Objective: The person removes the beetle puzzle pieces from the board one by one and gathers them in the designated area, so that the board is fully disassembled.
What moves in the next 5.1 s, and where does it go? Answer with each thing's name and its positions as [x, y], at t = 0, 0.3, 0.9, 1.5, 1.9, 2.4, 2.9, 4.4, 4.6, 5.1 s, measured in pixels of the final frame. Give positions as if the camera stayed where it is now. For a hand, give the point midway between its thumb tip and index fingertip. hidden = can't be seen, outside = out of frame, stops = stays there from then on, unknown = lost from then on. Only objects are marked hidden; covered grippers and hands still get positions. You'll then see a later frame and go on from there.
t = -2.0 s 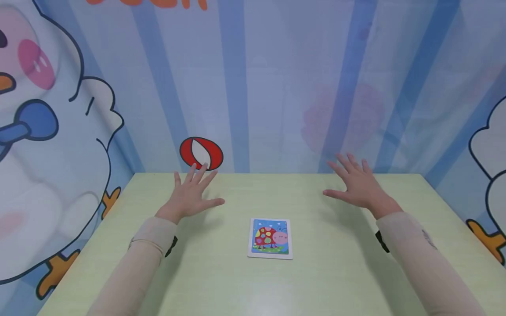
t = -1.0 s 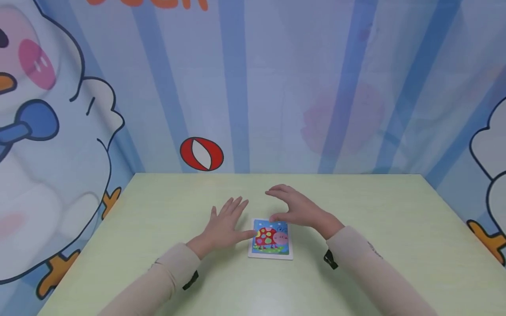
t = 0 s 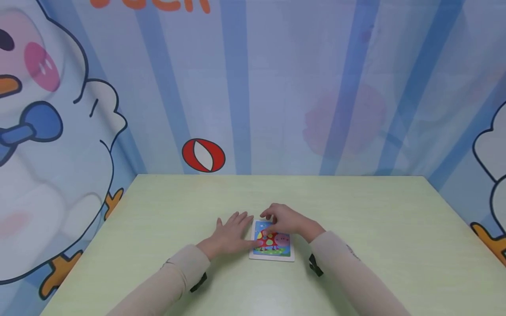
blue corner puzzle piece with red and yellow tip: [261, 226] [262, 226] [262, 225] [263, 224] [273, 210] [291, 199] [298, 202] stops
right hand: [261, 220] [261, 223] [261, 222] [261, 217] [273, 201] [290, 192] [297, 194] [287, 188] [281, 190] [266, 208]

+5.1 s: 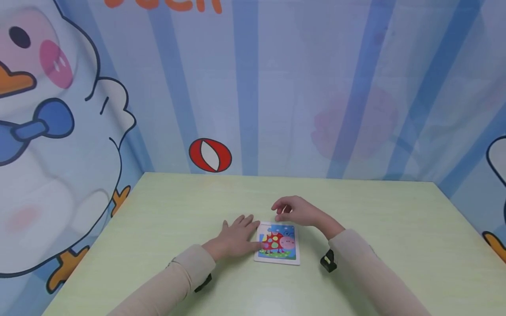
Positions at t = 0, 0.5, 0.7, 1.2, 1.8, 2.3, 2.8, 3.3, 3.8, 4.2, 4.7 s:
blue edge puzzle piece with two side tabs: [277, 229] [277, 229] [277, 229] [277, 230] [276, 229] [276, 229] [277, 227] [277, 227] [279, 223] [301, 205] [318, 202]
right hand: [272, 210] [273, 222] [273, 224] [272, 225] [273, 225] [273, 225] [274, 224] [275, 221] [278, 215] [297, 198] [312, 194]

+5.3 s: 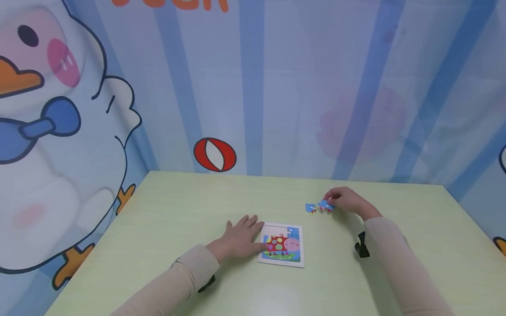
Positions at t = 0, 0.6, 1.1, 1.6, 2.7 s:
right hand: [320, 198] [323, 201] [322, 201] [317, 192] [288, 219]

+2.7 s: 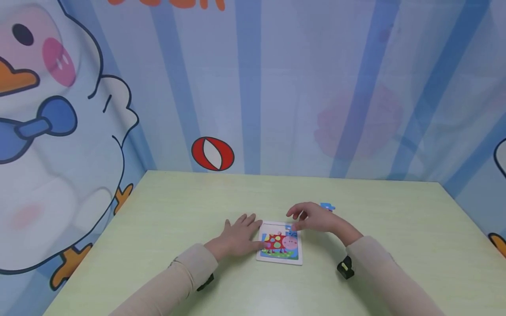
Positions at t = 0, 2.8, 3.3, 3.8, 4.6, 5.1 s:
blue corner puzzle piece with antennae: [291, 231] [293, 229] [314, 216] [338, 205] [346, 206] [345, 207]
right hand: [286, 217] [291, 220] [310, 208] [330, 197] [338, 197] [338, 199]

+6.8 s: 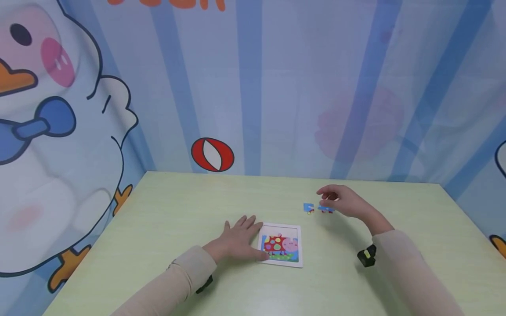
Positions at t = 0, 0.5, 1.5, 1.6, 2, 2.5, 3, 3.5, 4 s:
blue, red and yellow edge puzzle piece: [269, 241] [269, 241] [267, 240] [267, 240] [267, 240] [268, 238] [268, 238] [277, 228] [301, 218]
right hand: [313, 196] [285, 213] [266, 232] [266, 233] [266, 234] [266, 234] [266, 230] [276, 219] [296, 210]

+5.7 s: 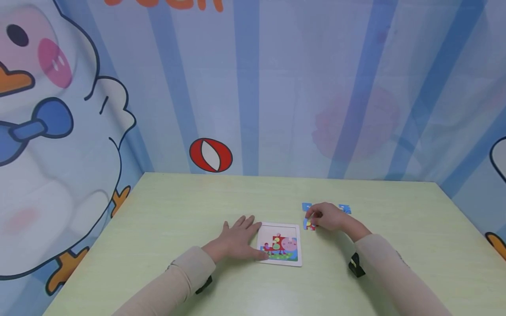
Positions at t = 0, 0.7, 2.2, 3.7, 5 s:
red spotted puzzle piece: [278, 242] [278, 242] [278, 241] [279, 238] [304, 223]
right hand: [304, 215] [303, 209] [276, 235] [276, 235] [300, 213]

